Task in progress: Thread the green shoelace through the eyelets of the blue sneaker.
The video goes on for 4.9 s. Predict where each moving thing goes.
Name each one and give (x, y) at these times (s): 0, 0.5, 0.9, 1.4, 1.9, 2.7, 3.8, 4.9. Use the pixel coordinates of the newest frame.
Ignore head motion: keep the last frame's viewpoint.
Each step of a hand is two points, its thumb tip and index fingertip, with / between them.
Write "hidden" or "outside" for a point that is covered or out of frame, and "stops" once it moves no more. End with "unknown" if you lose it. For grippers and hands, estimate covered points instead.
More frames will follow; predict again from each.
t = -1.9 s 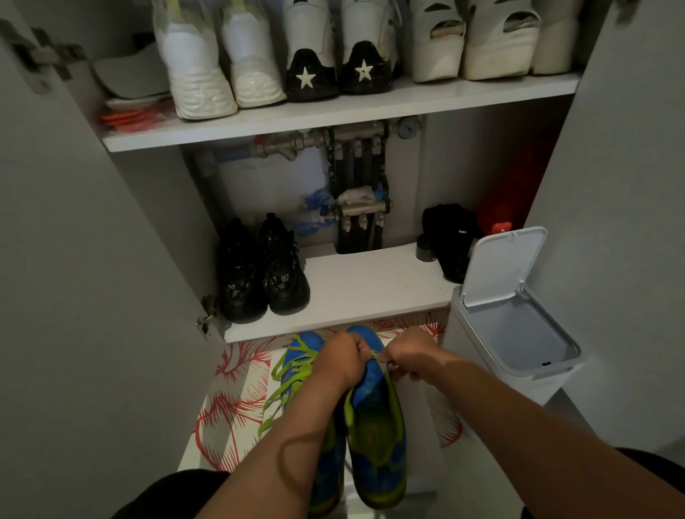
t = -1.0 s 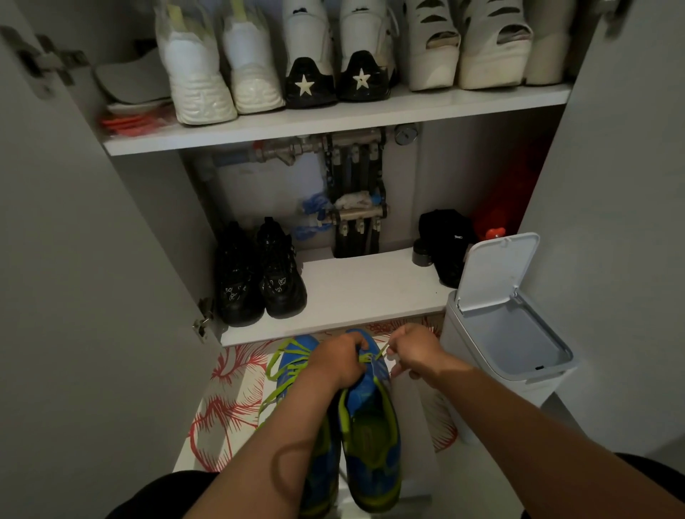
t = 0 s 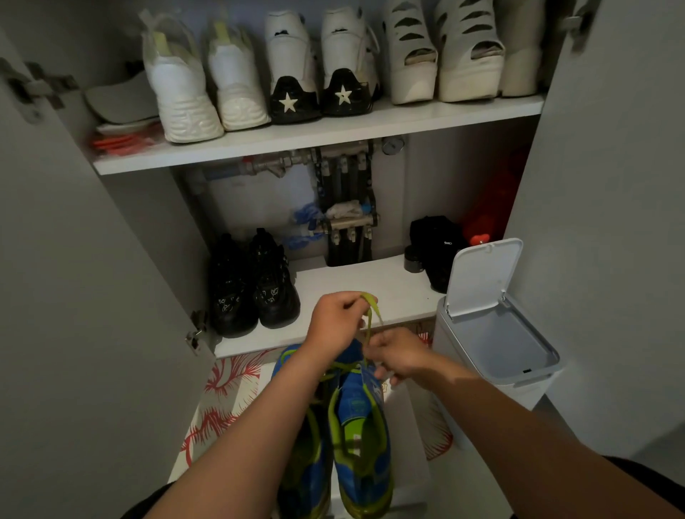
green shoelace: (370, 319) (377, 313) (361, 319) (359, 330) (364, 333) (327, 321) (318, 349) (357, 370)
left hand: (368, 301)/(379, 302) (372, 349)/(376, 350) (357, 288)/(364, 293) (323, 356)/(345, 352) (323, 345)/(346, 341) (298, 335)/(305, 293) (247, 355)/(255, 376) (336, 353)/(331, 369)
right hand: (367, 351)/(366, 353) (376, 287)/(365, 287) (364, 352)/(360, 353) (361, 308)/(356, 326) (359, 307)/(354, 322) (341, 314)/(334, 328) (364, 346)/(368, 362) (348, 361)/(334, 337)

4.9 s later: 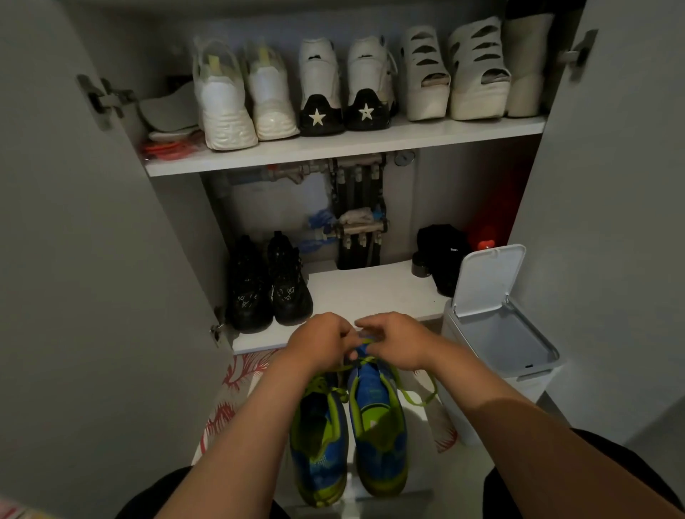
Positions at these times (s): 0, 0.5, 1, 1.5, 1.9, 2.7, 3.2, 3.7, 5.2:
green shoelace: (375, 358) (374, 357) (390, 370) (356, 366) (353, 368) (336, 340) (337, 330) (325, 313) (305, 355)
left hand: (356, 342)/(352, 356) (358, 331)/(351, 334) (348, 355)/(350, 361) (346, 370)/(342, 382) (344, 372)/(341, 381) (312, 317)/(315, 324) (346, 349)/(345, 355) (298, 274)/(314, 278) (288, 320)/(295, 318)
right hand: (367, 351)/(353, 329) (367, 342)/(361, 336) (376, 358)/(370, 361) (365, 364)/(369, 368) (363, 366)/(365, 373) (347, 353)/(346, 350) (322, 311)/(332, 324) (333, 344)/(337, 351) (342, 362)/(348, 367)

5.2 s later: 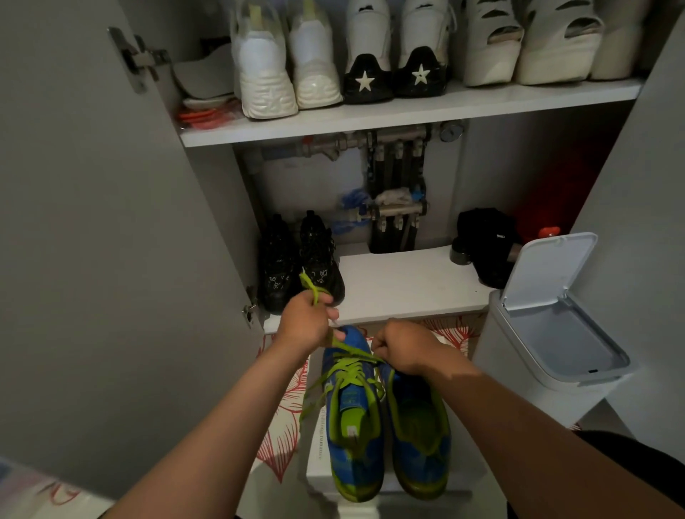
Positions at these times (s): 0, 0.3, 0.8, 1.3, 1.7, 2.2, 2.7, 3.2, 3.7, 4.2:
green shoelace: (342, 345) (325, 374) (361, 347) (370, 312) (390, 299) (401, 315) (384, 331) (403, 344) (405, 349) (411, 353)
left hand: (325, 306)/(332, 304) (289, 370)/(288, 341) (333, 352)/(344, 363) (358, 282)/(369, 276) (391, 306)/(406, 311) (381, 311)/(388, 325) (311, 321)/(312, 302) (402, 340)/(401, 352) (402, 332)/(403, 346) (397, 347)/(394, 359)
right hand: (379, 352)/(385, 358) (363, 359)/(368, 362) (351, 323)/(354, 338) (373, 319)/(364, 329) (416, 306)/(379, 267) (413, 322)/(414, 330) (443, 345)/(455, 353) (409, 340)/(420, 357) (408, 337)/(412, 329) (427, 361)/(433, 368)

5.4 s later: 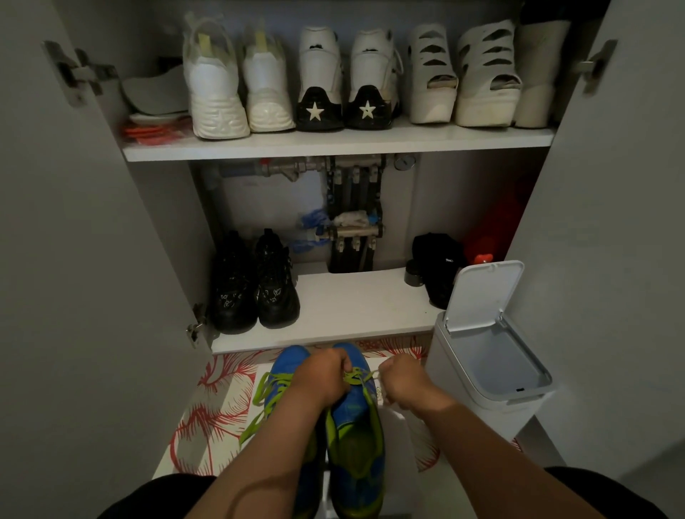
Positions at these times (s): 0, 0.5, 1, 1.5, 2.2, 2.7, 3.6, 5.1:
green shoelace: (365, 377) (383, 338) (374, 333) (373, 319) (364, 333) (366, 348) (346, 335) (347, 354)
left hand: (346, 386)/(348, 372) (380, 361)/(379, 365) (375, 305)/(386, 311) (374, 356)/(377, 360) (359, 299)/(371, 302) (346, 376)/(358, 361) (310, 314)/(295, 328) (335, 349)/(327, 369)
right hand: (387, 381)/(385, 386) (398, 320)/(390, 329) (364, 358)/(362, 363) (380, 292)/(373, 293) (364, 365)/(362, 371) (369, 349)/(366, 359) (367, 334)/(366, 353) (356, 357)/(363, 374)

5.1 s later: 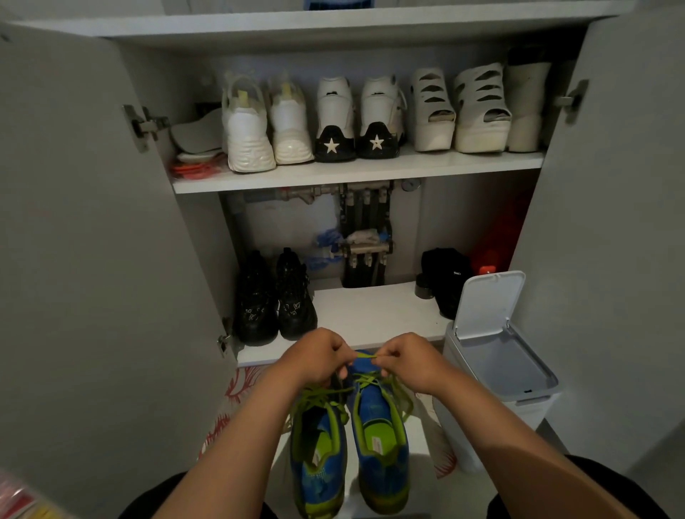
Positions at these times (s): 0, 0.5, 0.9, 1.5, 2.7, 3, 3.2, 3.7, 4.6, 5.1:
green shoelace: (365, 356) (372, 369) (374, 369) (373, 381) (355, 386) (344, 379) (341, 359) (341, 338) (340, 355) (336, 363)
left hand: (354, 352)/(348, 369) (364, 349)/(355, 366) (367, 332)/(357, 355) (370, 397)/(346, 392) (342, 388)/(349, 395) (328, 360)/(330, 366) (327, 337)/(327, 345) (347, 365)/(346, 379) (345, 371)/(343, 376) (329, 333)/(340, 344)
right hand: (374, 359)/(380, 374) (381, 363)/(368, 345) (372, 343)/(369, 348) (382, 378)/(379, 381) (368, 391)/(367, 395) (368, 383)/(364, 388) (347, 377)/(350, 385) (335, 327)/(340, 339) (333, 338)/(331, 343) (361, 377)/(350, 377)

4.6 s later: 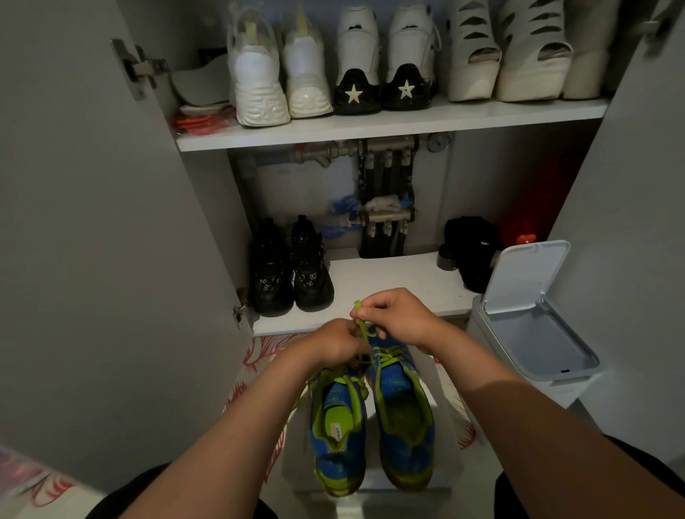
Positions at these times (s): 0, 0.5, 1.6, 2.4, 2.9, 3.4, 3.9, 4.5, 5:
green shoelace: (363, 330) (358, 338) (330, 363) (397, 305) (388, 335) (364, 335) (384, 349) (388, 350) (398, 356)
left hand: (369, 347)/(366, 352) (351, 306)/(363, 319) (288, 365)/(280, 348) (385, 315)/(394, 325) (387, 318)/(384, 334) (305, 313)/(302, 315) (377, 325)/(384, 325) (385, 332)/(393, 328) (384, 348)/(380, 359)
right hand: (356, 312)/(354, 317) (384, 352)/(372, 352) (340, 341)/(349, 358) (406, 277)/(404, 287) (398, 331)/(377, 329) (404, 349)/(418, 366) (380, 335)/(396, 349) (387, 334)/(393, 349) (409, 370)/(423, 376)

